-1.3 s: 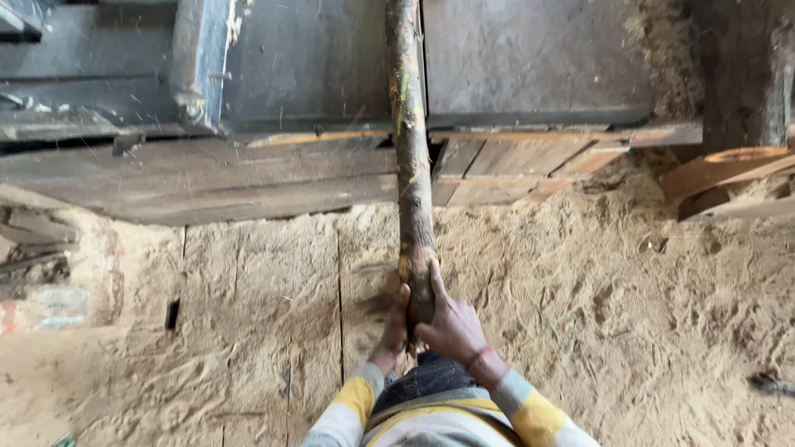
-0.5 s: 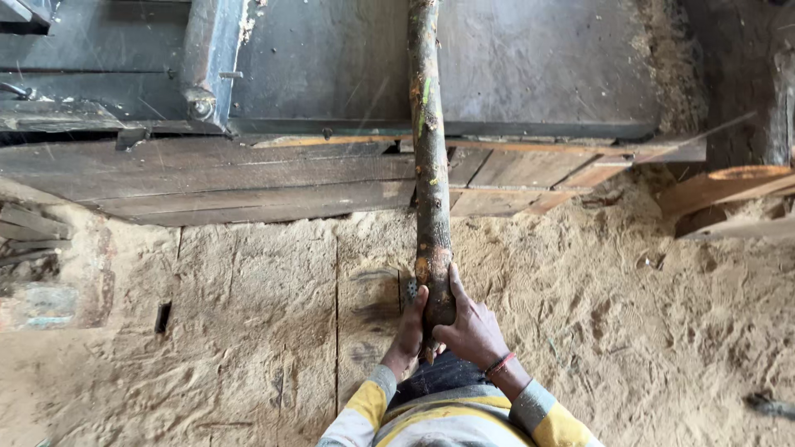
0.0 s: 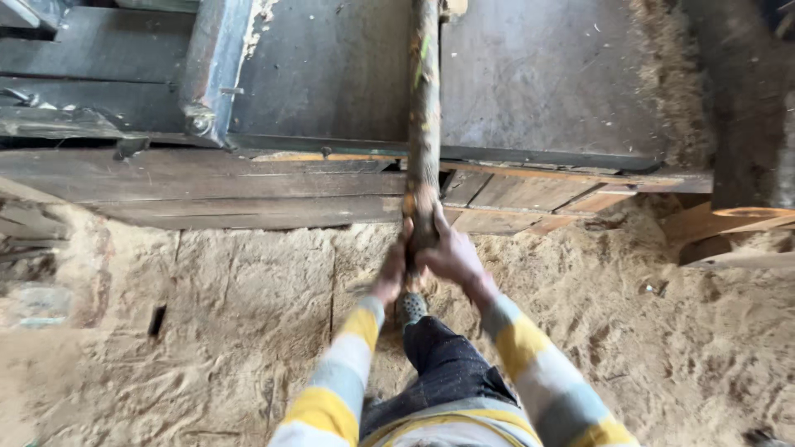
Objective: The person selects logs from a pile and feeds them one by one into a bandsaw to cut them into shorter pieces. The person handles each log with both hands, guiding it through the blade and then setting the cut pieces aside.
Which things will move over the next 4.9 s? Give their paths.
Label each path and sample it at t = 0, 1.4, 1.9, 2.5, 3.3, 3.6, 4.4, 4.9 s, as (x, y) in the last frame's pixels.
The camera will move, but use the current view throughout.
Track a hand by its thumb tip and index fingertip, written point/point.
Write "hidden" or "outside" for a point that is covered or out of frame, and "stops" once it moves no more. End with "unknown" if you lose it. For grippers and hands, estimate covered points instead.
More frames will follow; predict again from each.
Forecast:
long thin log with green and orange marks: (424, 106) (432, 129) (459, 184) (517, 208) (513, 186) (501, 174) (443, 178) (451, 194)
left hand: (408, 226)/(428, 258) (430, 257)/(434, 290) (471, 344)/(493, 355) (586, 373)/(604, 394) (601, 319)/(624, 329) (582, 304)/(604, 323) (349, 363)/(313, 337) (260, 280)/(239, 257)
right hand: (422, 262)/(444, 200) (447, 296)/(452, 233) (487, 392)/(496, 313) (623, 428)/(603, 346) (651, 359)/(621, 291) (624, 339)/(599, 276) (502, 172)/(471, 137) (523, 173)/(512, 160)

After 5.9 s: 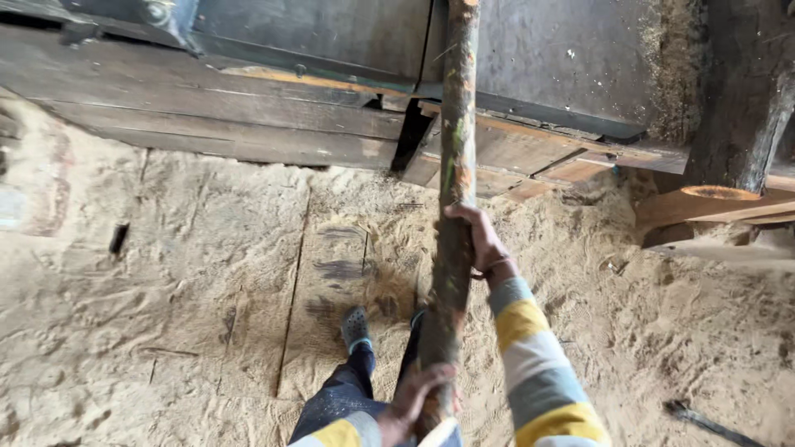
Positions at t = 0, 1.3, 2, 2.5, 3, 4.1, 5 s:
long thin log with green and orange marks: (456, 205) (454, 103) (435, 168) (406, 171) (416, 130) (407, 148) (257, 186)
left hand: (445, 374)/(453, 372) (449, 276)/(448, 265) (405, 376)/(392, 340) (384, 354)/(385, 337) (404, 321)/(403, 312) (374, 338)/(359, 303) (423, 228)/(402, 267)
right hand: (451, 212)/(444, 213) (428, 214)/(464, 177) (388, 280)/(445, 238) (367, 270)/(428, 222) (384, 237)/(439, 189) (437, 147)/(407, 159) (270, 186)/(248, 204)

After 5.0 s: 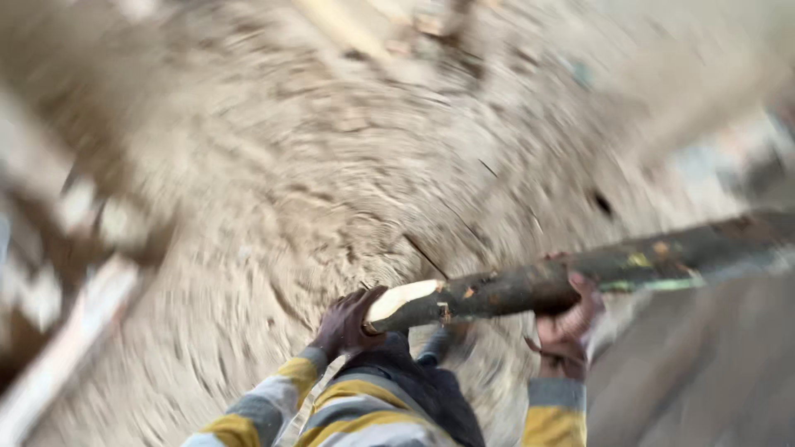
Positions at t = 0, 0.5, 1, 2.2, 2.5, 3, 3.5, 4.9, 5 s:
long thin log with green and orange marks: (596, 271) (412, 183) (60, 93) hidden hidden hidden hidden hidden hidden
thick forked log with rough bark: outside outside outside outside outside (239, 412) (249, 338) (455, 266) (471, 244)
left hand: (385, 335)/(383, 285) (293, 349)/(259, 310) (148, 322)/(92, 380) (128, 375)/(155, 350) (87, 379)/(124, 371) (267, 284)/(284, 277) (290, 205)/(323, 216) (464, 166)/(445, 178) (475, 155)/(455, 170)
right hand: (575, 280)/(571, 255) (380, 219)/(375, 189) (86, 221)/(81, 226) (78, 402)/(74, 379) (76, 380)/(102, 370) (257, 268)/(278, 267) (245, 239)/(280, 240) (386, 224)/(410, 228) (394, 211)/(414, 220)

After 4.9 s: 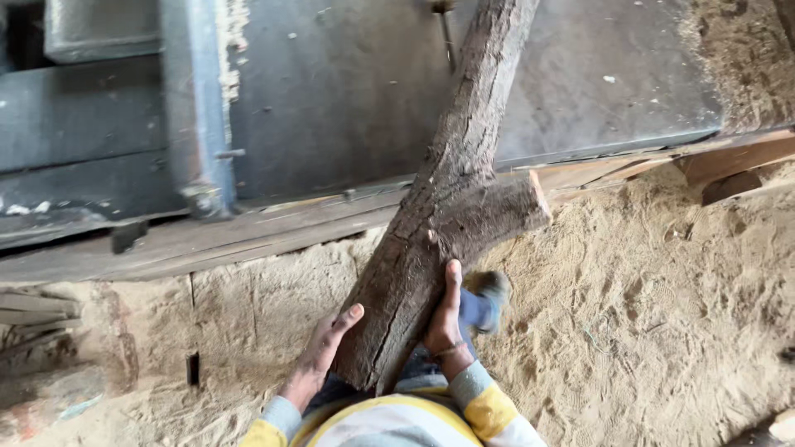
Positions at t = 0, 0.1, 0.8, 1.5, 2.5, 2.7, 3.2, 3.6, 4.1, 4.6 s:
thick forked log with rough bark: (447, 199) (436, 215) (415, 189) (406, 165) (442, 103) (426, 84) (470, 116) (446, 39) (456, 37) (455, 11)
left hand: (356, 313)/(362, 307) (338, 323)/(347, 313) (313, 296)/(312, 313) (311, 267)/(332, 273) (484, 283)/(433, 212) (512, 250)/(441, 186) (554, 251)/(481, 188) (535, 161)/(470, 133) (525, 140)/(467, 105) (502, 76)/(450, 43)
right hand: (456, 269)/(419, 261) (444, 280)/(411, 268) (411, 260)/(392, 251) (403, 227)/(392, 228) (485, 189)/(510, 162) (490, 195)/(509, 153) (528, 201)/(540, 152) (495, 127)/(529, 70) (491, 104)/(523, 49) (468, 39)/outside

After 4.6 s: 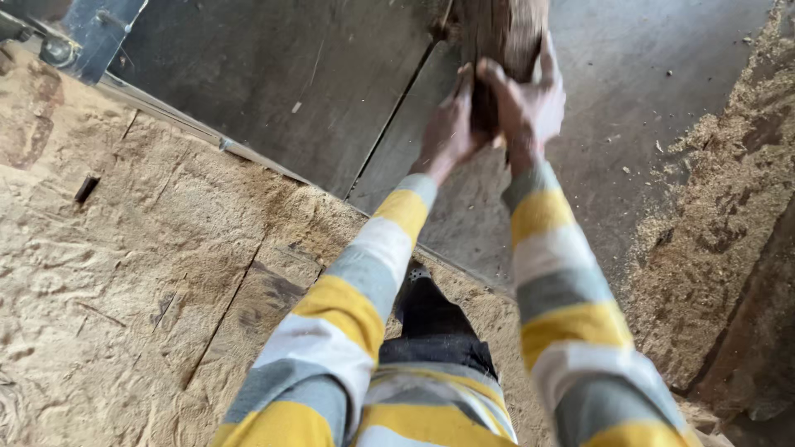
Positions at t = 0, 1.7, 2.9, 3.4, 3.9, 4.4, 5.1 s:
short crooked branch with a stub: hidden (794, 226) (367, 102) (349, 132) (483, 70) hidden hidden
left hand: (498, 132)/(466, 64) (542, 332)/(532, 281) (359, 170)/(372, 200) (342, 203)/(370, 218) (470, 156)/(485, 152) (431, 252)/(423, 221) (472, 292)/(463, 249)
right hand: (481, 72)/(554, 33) outside (348, 221)/(373, 195) (344, 231)/(365, 204) (485, 127)/(497, 119) (539, 134)/(539, 132) outside

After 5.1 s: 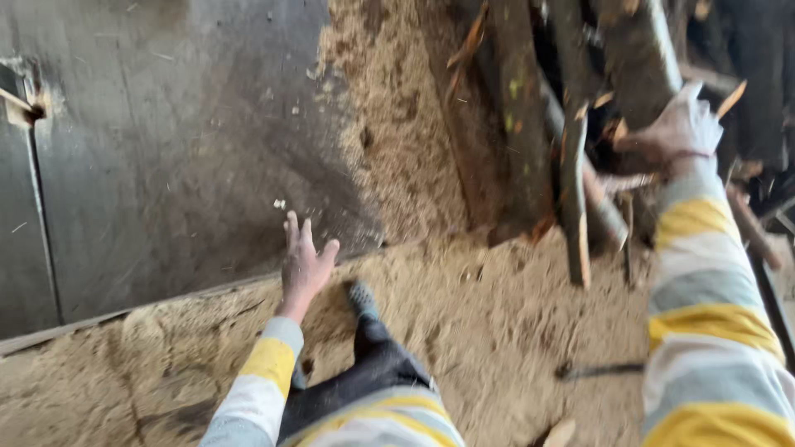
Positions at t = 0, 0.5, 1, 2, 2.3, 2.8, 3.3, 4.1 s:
straight smooth gray-green log: (642, 56) (529, 44) (424, 144) (274, 144) (313, 126) (233, 175) (101, 229) (25, 248)
left hand: (336, 243)/(306, 218) (373, 211)/(354, 201) (407, 288)/(404, 263) (274, 320)/(289, 302) (339, 322)/(350, 310) (363, 342)/(357, 317) outside/(186, 429) outside/(55, 444)
right hand: (618, 142)/(705, 85) (491, 154)/(539, 148) (376, 316)/(417, 277) (251, 277)/(267, 261) (312, 290)/(361, 255) (295, 308)/(314, 270) (112, 394)/(169, 339) outside/(21, 313)

